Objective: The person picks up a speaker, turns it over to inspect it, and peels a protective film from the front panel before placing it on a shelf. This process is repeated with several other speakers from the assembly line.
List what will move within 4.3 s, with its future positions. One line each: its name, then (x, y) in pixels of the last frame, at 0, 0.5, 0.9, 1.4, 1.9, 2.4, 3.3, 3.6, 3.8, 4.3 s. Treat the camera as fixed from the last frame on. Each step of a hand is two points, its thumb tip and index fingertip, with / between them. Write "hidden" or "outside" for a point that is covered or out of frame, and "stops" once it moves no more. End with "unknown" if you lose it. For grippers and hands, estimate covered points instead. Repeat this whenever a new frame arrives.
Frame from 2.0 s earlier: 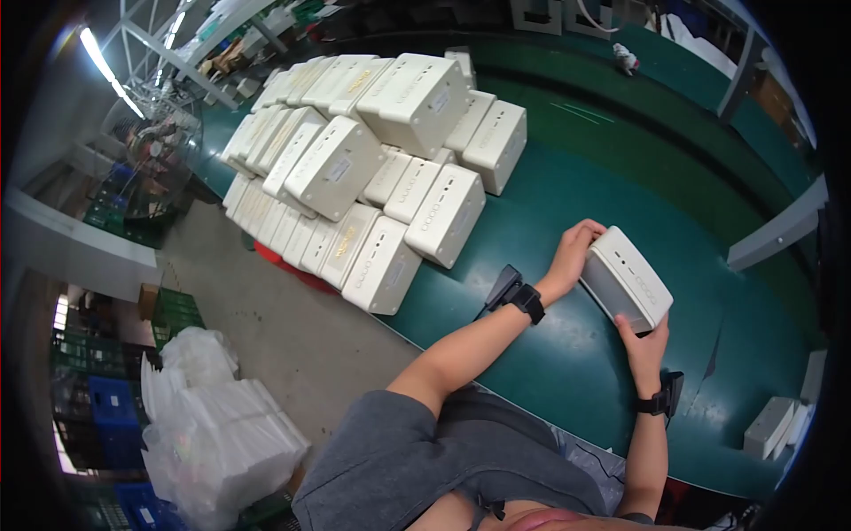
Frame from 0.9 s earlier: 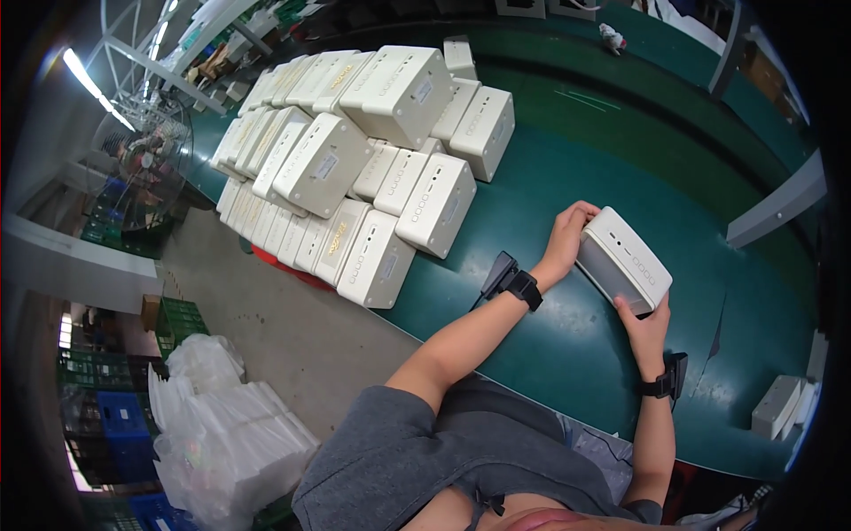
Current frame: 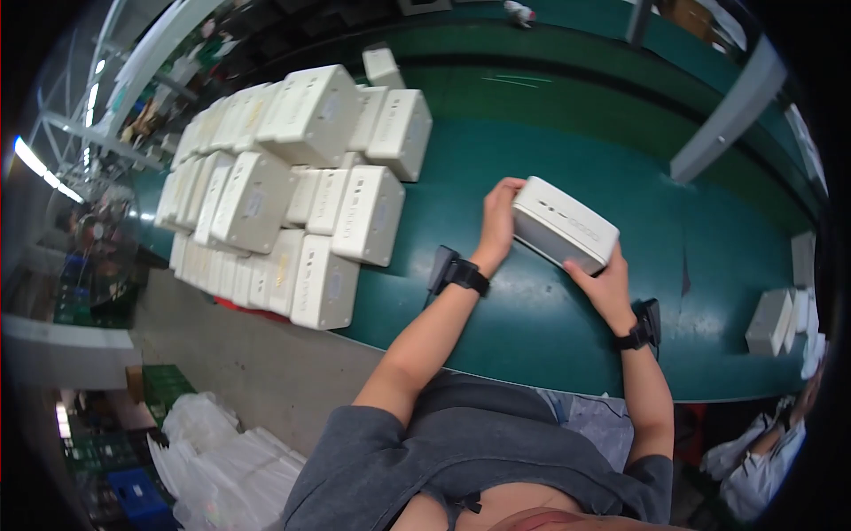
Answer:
white speaker with gold logo: (564, 226) (564, 228) (562, 228) (556, 246) (532, 313) (491, 305) (429, 303) (443, 347) (469, 325) (691, 292)
left hand: (510, 183)/(530, 189) (508, 183)/(529, 190) (519, 177)/(537, 173) (542, 238)/(533, 195) (504, 338)/(514, 243) (396, 248)/(465, 225) (401, 280)/(477, 253) (452, 374)/(454, 268) (499, 384)/(427, 261) (478, 342)/(486, 301)
right hand: (570, 264)/(591, 231) (568, 267)/(591, 230) (567, 267)/(590, 230) (575, 274)/(600, 229) (526, 353)/(583, 273) (494, 399)/(551, 325) (550, 379)/(546, 340) (491, 387)/(541, 358) (480, 368)/(534, 340) (703, 352)/(698, 310)

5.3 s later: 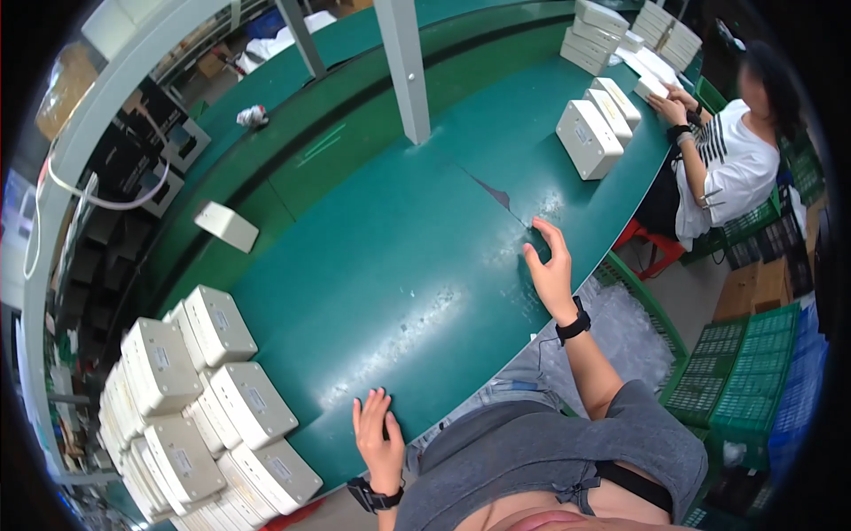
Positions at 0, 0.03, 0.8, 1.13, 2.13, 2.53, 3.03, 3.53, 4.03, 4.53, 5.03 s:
white speaker with gold logo: (588, 139) (588, 139) (567, 141) (577, 135) (579, 141) (579, 141) hidden hidden hidden hidden hidden
white speaker with gold logo: (227, 227) (227, 227) (227, 227) (227, 227) (227, 227) (227, 227) (245, 201) (256, 361) (356, 468) (356, 493) (351, 458)
left hand: (389, 418)/(388, 401) (389, 417)/(389, 401) (385, 415)/(388, 402) (387, 414)/(390, 401) (391, 410)/(392, 399) (402, 402)/(396, 387) (405, 397)/(398, 384) (363, 426)/(335, 413) (399, 418)/(340, 387) (396, 403)/(369, 381) (388, 416)/(385, 395)
right hand: (527, 251)/(535, 225) (527, 251)/(535, 225) (597, 155)/(578, 156) (602, 154)/(565, 150) (470, 175)/(463, 163) (305, 183)/(289, 154) (264, 173)/(273, 147) (317, 251)/(308, 235) (429, 394)/(376, 370) (421, 249)/(412, 242) (415, 260)/(407, 255)

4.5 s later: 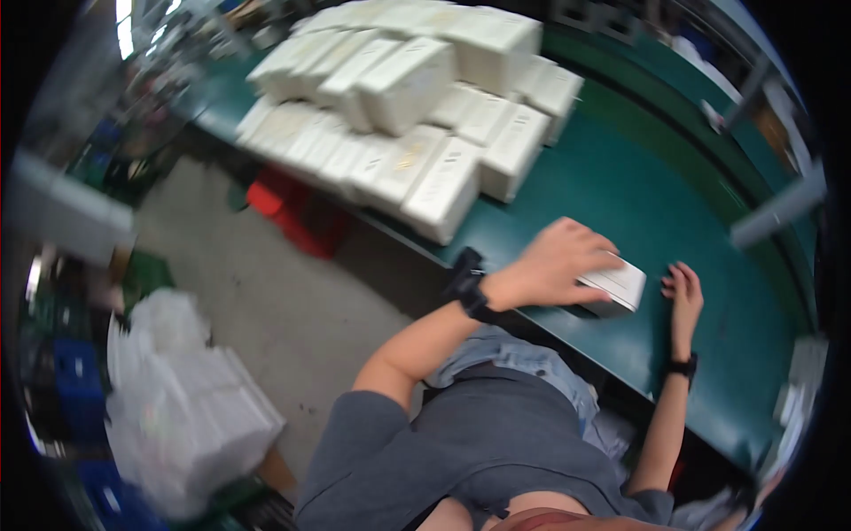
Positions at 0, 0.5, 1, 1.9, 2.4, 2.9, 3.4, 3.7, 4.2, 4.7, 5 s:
white speaker with gold logo: (605, 283) (611, 272) (624, 276) (604, 251) (588, 251) (616, 248) (607, 264) (625, 213) (651, 259) (626, 279) (617, 317)
left hand: (605, 296)/(621, 264) (594, 293)/(615, 283) (589, 303)/(619, 284) (547, 224)/(552, 201) (537, 212)/(574, 222) (562, 220)/(577, 218) (561, 202)/(583, 207) (622, 270)/(576, 151) (589, 207)/(558, 155) (617, 289)/(619, 239) (616, 290)/(626, 262)
right hand: (678, 274)/(675, 264) (669, 272)/(667, 264) (664, 282)/(662, 275) (662, 290)/(665, 273) (638, 312)/(658, 260) (639, 312)/(652, 259) (659, 297)/(626, 267) (655, 292)/(662, 255) (679, 295)/(663, 266) (673, 303)/(674, 272) (680, 322)/(667, 278)

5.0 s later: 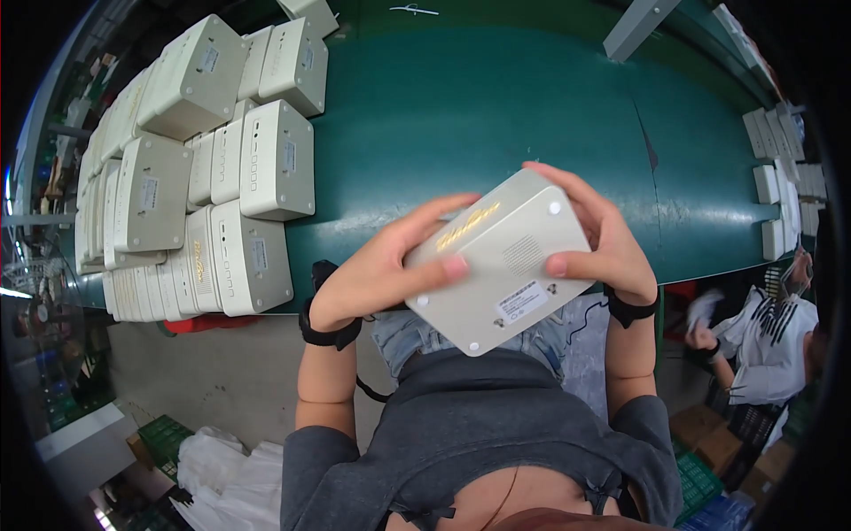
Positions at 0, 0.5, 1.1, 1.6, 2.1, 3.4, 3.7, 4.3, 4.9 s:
white speaker with gold logo: (500, 263) (562, 165) (531, 177) (472, 211) (376, 188) (744, 186) stops
white speaker with gold logo: (310, 12) (310, 12) (310, 12) (310, 12) (310, 12) (310, 12) (310, 12) outside (675, 126)
left hand: (459, 265)/(469, 198) (436, 196)/(386, 127) (484, 164)/(436, 93) (442, 218)/(431, 164) (464, 238)/(282, 143) unknown
right hand: (576, 258)/(540, 176) (624, 198)/(625, 151) (583, 212)/(604, 152) (511, 261)/(574, 201) (486, 273)/(558, 195) (664, 113)/(675, 88) (488, 26)/(490, 4) outside (642, 194)/(671, 101)

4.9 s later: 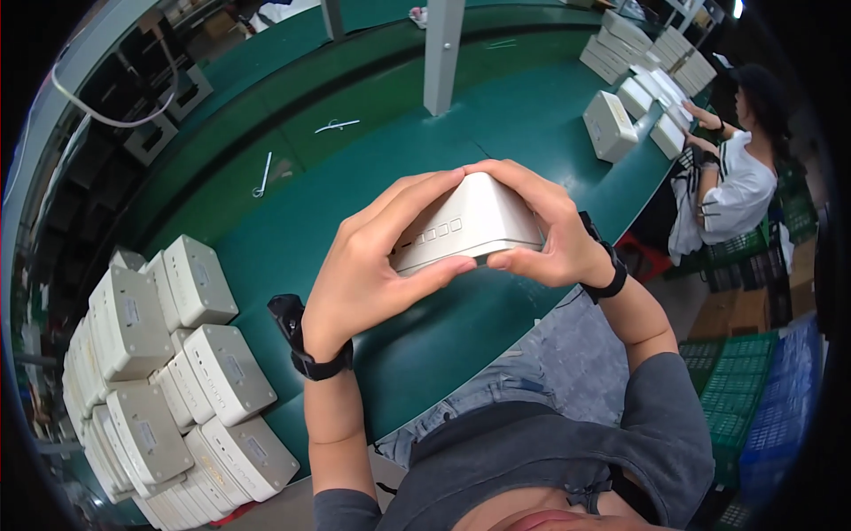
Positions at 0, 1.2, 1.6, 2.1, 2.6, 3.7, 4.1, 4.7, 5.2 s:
white speaker with gold logo: (465, 226) (454, 242) (481, 231) (483, 202) (492, 211) (489, 224) (503, 245) (560, 297) (581, 262)
left hand: (466, 271)/(456, 169) (521, 249)/(507, 197) (519, 261)/(504, 191) (499, 241)/(469, 175) (500, 233)/(450, 149) (499, 262)/(461, 169) (500, 287)/(487, 194) (496, 359)/(542, 259) (362, 285)/(328, 182)
right hand: (489, 270)/(475, 163) (488, 266)/(495, 205) (486, 265)/(491, 201) (551, 240)/(534, 181) (507, 273)/(498, 224) (485, 263)/(486, 212) (508, 245)/(507, 201) (605, 267)/(565, 256) (604, 244)/(582, 237)

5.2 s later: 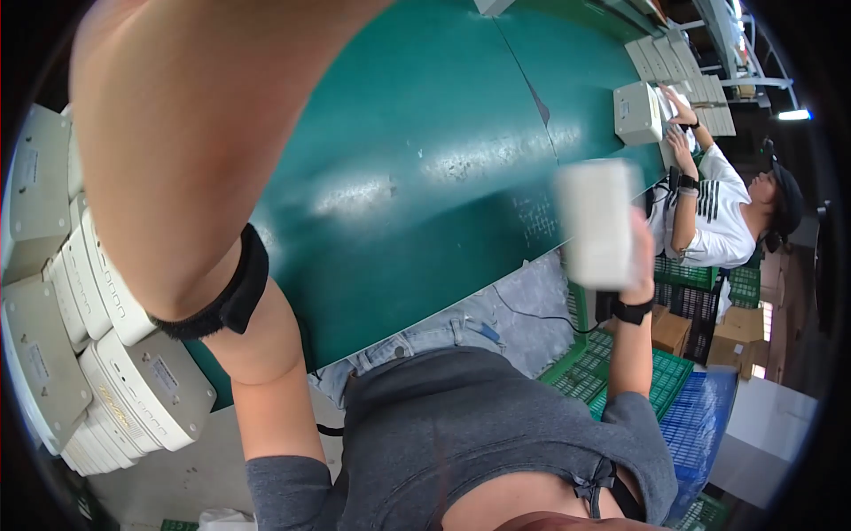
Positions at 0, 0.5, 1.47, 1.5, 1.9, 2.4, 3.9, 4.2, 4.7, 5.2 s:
white speaker with gold logo: (598, 223) (609, 197) (579, 149) (580, 149) (611, 146) (532, 212) (483, 292) (478, 290) (462, 259) (238, 266)
left hand: (467, 134)/outside (574, 230)/(627, 88) (596, 190)/(615, 87) (596, 190)/(616, 87) (592, 183)/(622, 84) (525, 259)/(523, 112) (531, 349)/(484, 201) (522, 345)/(480, 205) (493, 316)/(442, 195) (273, 303)/(179, 264)
right hand: (612, 215)/(586, 199) (587, 187)/(548, 197) (573, 149)/(508, 112) (575, 150)/(511, 111) (676, 200)/(653, 113) (520, 266)/(548, 155) (460, 339)/(464, 238) (455, 338)/(460, 240) (453, 317)/(447, 214) outside

